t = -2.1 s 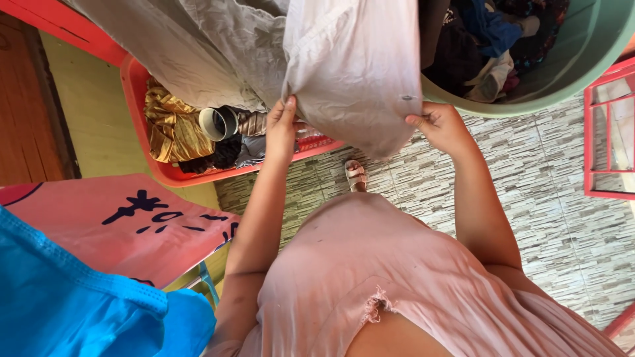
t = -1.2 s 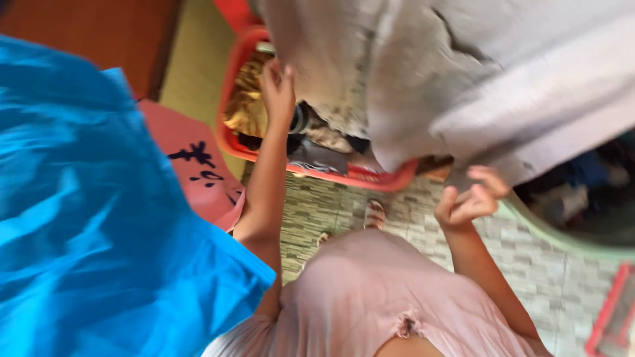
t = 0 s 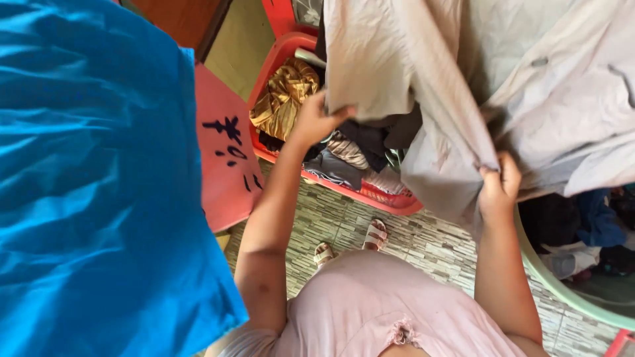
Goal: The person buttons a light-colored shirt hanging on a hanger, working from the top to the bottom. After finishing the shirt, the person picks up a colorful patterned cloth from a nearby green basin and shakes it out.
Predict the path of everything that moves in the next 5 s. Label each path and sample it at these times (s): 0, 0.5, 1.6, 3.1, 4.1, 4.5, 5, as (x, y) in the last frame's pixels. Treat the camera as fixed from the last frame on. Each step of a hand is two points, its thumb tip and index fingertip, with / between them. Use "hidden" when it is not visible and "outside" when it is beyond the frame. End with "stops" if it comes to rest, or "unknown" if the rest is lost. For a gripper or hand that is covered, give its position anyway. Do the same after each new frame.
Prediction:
light beige button-up shirt: (471, 89) (438, 101) (410, 122) (355, 195) (365, 194) stops
left hand: (356, 116)/(347, 100) (381, 175)/(386, 162) (383, 197)/(369, 192) (366, 251)/(322, 206) (387, 276)/(378, 253) (391, 278)/(379, 252) (387, 271)/(377, 251)
right hand: (482, 168)/(484, 161) (389, 206)/(413, 154) (375, 210)/(392, 191) (401, 250)/(402, 230) (398, 265)/(403, 262) (412, 259)/(406, 256) (403, 255)/(400, 256)

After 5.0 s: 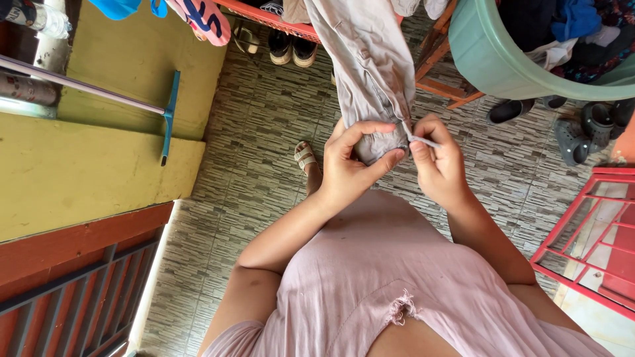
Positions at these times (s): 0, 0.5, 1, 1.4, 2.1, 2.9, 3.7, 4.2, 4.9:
light beige button-up shirt: (369, 60) (361, 60) (364, 52) (373, 35) outside outside outside outside outside
left hand: (399, 151)/(389, 127) (400, 150)/(392, 128) (394, 146)/(387, 129) (403, 141)/(396, 121) (419, 136)/(431, 114) (416, 127)/(401, 58) (427, 120)/(433, 113) (418, 126)/(426, 121) (418, 137)/(434, 133)
right hand: (415, 137)/(412, 140) (410, 140)/(406, 143) (404, 139)/(408, 142) (413, 136)/(415, 135) (429, 123)/(426, 123) (426, 124)/(427, 116) (430, 115)/(439, 109) (431, 117)/(432, 120) (444, 147)/(439, 153)

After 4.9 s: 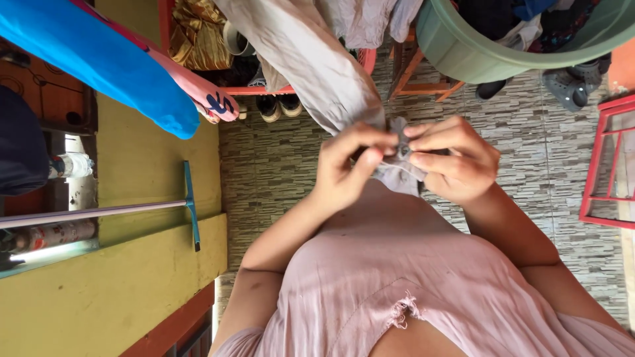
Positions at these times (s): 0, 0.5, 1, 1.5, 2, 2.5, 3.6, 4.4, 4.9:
light beige button-up shirt: (317, 55) (324, 70) (318, 62) (303, 39) outside outside outside outside outside
left hand: (386, 156)/(399, 146) (400, 163)/(404, 149) (395, 162)/(399, 149) (376, 187)/(374, 154) (335, 164)/(337, 156) (367, 125)/(377, 114) outside unknown
right hand: (411, 154)/(410, 161) (410, 154)/(415, 166) (407, 159)/(417, 176) (374, 174)/(373, 177) (363, 185)/(357, 173) (426, 156)/(423, 143) outside outside unknown

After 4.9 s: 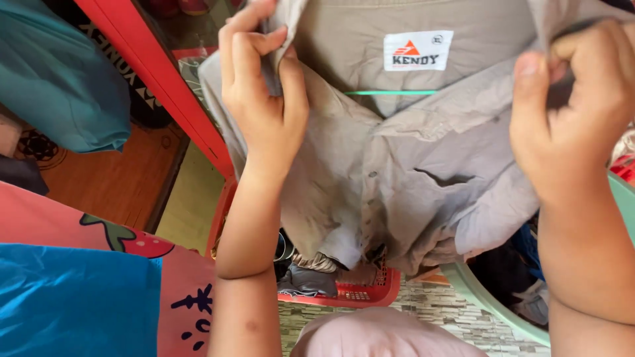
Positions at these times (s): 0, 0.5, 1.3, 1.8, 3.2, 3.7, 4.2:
light beige button-up shirt: (397, 149) (415, 159) (388, 161) (369, 183) stops
colorful floral patterned cloth: (533, 225) (533, 225) (533, 225) (572, 204) (593, 222) outside outside
left hand: (279, 51)/(283, 43) (327, 114)/(263, 69) (457, 249)/(461, 225) (506, 266)/(499, 243) (517, 178)/(543, 181) (536, 185)/(603, 221) (531, 259)/(568, 320)
right hand: (542, 48)/(556, 75) (592, 177)/(609, 161) (513, 247)/(513, 237) (531, 232)/(529, 231) (614, 244)/(628, 228) (556, 299)/(629, 280) outside

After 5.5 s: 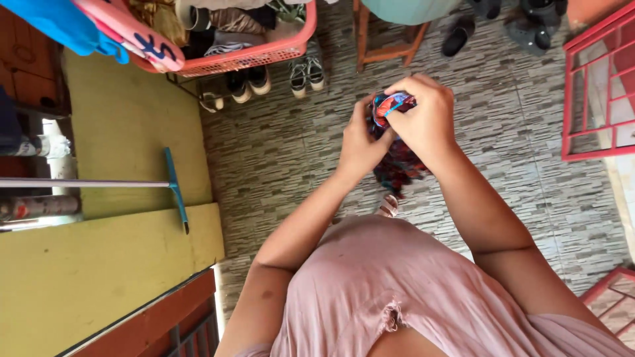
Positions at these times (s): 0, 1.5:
colorful floral patterned cloth: (395, 139) (357, 162)
left hand: (390, 128)/(378, 97) (298, 143)/(297, 131)
right hand: (393, 105)/(389, 94) (428, 134)/(417, 125)

